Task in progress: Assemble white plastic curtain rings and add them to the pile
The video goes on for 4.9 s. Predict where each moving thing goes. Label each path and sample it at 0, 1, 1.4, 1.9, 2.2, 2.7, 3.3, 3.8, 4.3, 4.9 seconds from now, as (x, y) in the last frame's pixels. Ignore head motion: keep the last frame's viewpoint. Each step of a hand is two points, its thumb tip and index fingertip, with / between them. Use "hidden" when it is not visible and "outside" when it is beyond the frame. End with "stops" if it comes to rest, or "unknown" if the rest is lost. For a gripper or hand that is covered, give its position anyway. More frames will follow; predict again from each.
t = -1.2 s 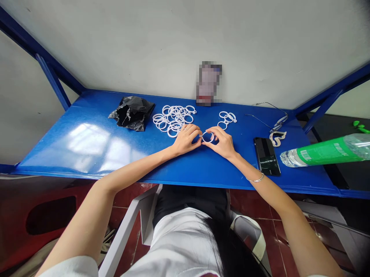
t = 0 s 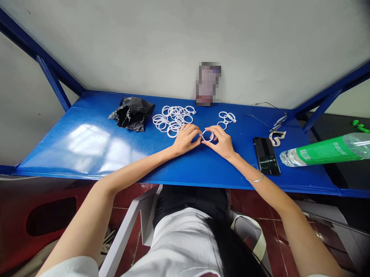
right hand: (203, 140)/(203, 130) (203, 140)/(206, 131) (204, 140)/(204, 129) (203, 140)/(203, 129) (204, 139)/(203, 129) (206, 137)/(204, 133) (206, 139)/(203, 137) stops

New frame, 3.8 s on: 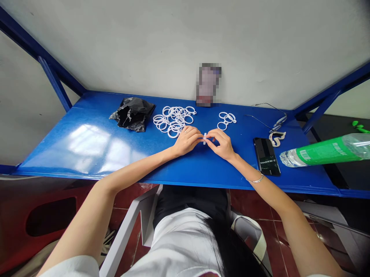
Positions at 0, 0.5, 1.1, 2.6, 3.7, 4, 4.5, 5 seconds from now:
left hand: (204, 140)/(203, 137) (205, 140)/(202, 137) (204, 139)/(204, 137) (207, 147)/(210, 132) (205, 139)/(205, 126) (205, 140)/(204, 123) (205, 141)/(205, 125) (206, 142)/(205, 127)

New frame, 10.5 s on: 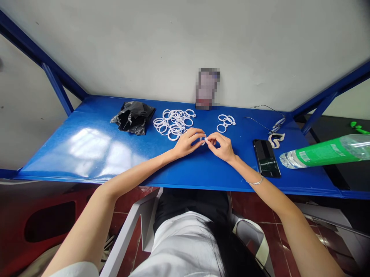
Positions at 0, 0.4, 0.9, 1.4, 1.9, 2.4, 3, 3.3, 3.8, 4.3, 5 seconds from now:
left hand: (204, 142)/(206, 137) (203, 141)/(204, 139) (202, 142)/(204, 141) (203, 142)/(204, 141) (203, 143)/(204, 142) (203, 143)/(204, 140) (203, 141)/(202, 137) (203, 139)/(202, 136) (203, 138)/(202, 134) (201, 136)/(202, 135) (200, 136)/(200, 137)
right hand: (207, 141)/(206, 141) (207, 141)/(204, 139) (205, 142)/(204, 140) (206, 142)/(205, 142) (206, 142)/(204, 142) (205, 143)/(204, 135) (204, 142)/(202, 130) (205, 140)/(204, 128) (205, 139)/(205, 126) (203, 141)/(205, 130) (202, 143)/(204, 132)

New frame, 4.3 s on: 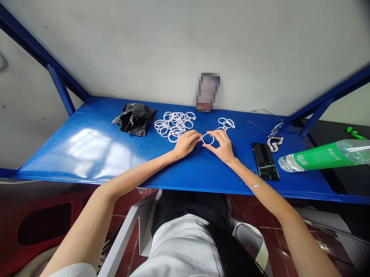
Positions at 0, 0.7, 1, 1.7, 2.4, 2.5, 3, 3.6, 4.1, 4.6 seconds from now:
white plastic curtain ring: (208, 139) (207, 140) (207, 141) (207, 142) (205, 139) (204, 140) (205, 144) (205, 148) stops
left hand: (201, 139)/(203, 137) (200, 138)/(200, 139) (199, 138)/(200, 140) (200, 140)/(202, 141) (204, 138)/(204, 140) (204, 138)/(204, 140) (205, 140)/(202, 146) (205, 148)/(203, 152) (205, 149)/(203, 155) (206, 149)/(202, 155)
right hand: (203, 144)/(205, 132) (202, 146)/(204, 134) (202, 146)/(204, 135) (202, 148)/(204, 136) (204, 144)/(204, 138) (207, 140)/(204, 140) (208, 140)/(207, 147) (207, 148)/(210, 152) stops

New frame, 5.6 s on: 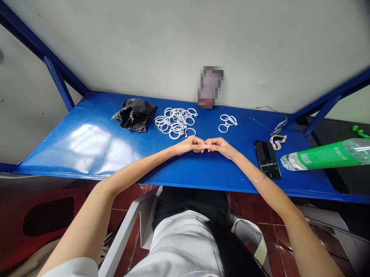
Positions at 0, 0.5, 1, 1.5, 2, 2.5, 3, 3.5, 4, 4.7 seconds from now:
left hand: (209, 147)/(203, 153) (208, 147)/(203, 153) (209, 147)/(203, 153) (209, 147)/(203, 153) (208, 147)/(202, 153) (208, 148)/(202, 154) (209, 147)/(202, 153) (206, 138)/(204, 140) (208, 139)/(204, 139) (211, 148)/(205, 142)
right hand: (206, 146)/(209, 151) (206, 147)/(209, 151) (207, 147)/(210, 151) (207, 147)/(210, 151) (207, 147)/(210, 151) (206, 147)/(211, 152) (206, 146)/(211, 151) (208, 140)/(207, 143) (207, 140)/(206, 138) (205, 142)/(205, 141)

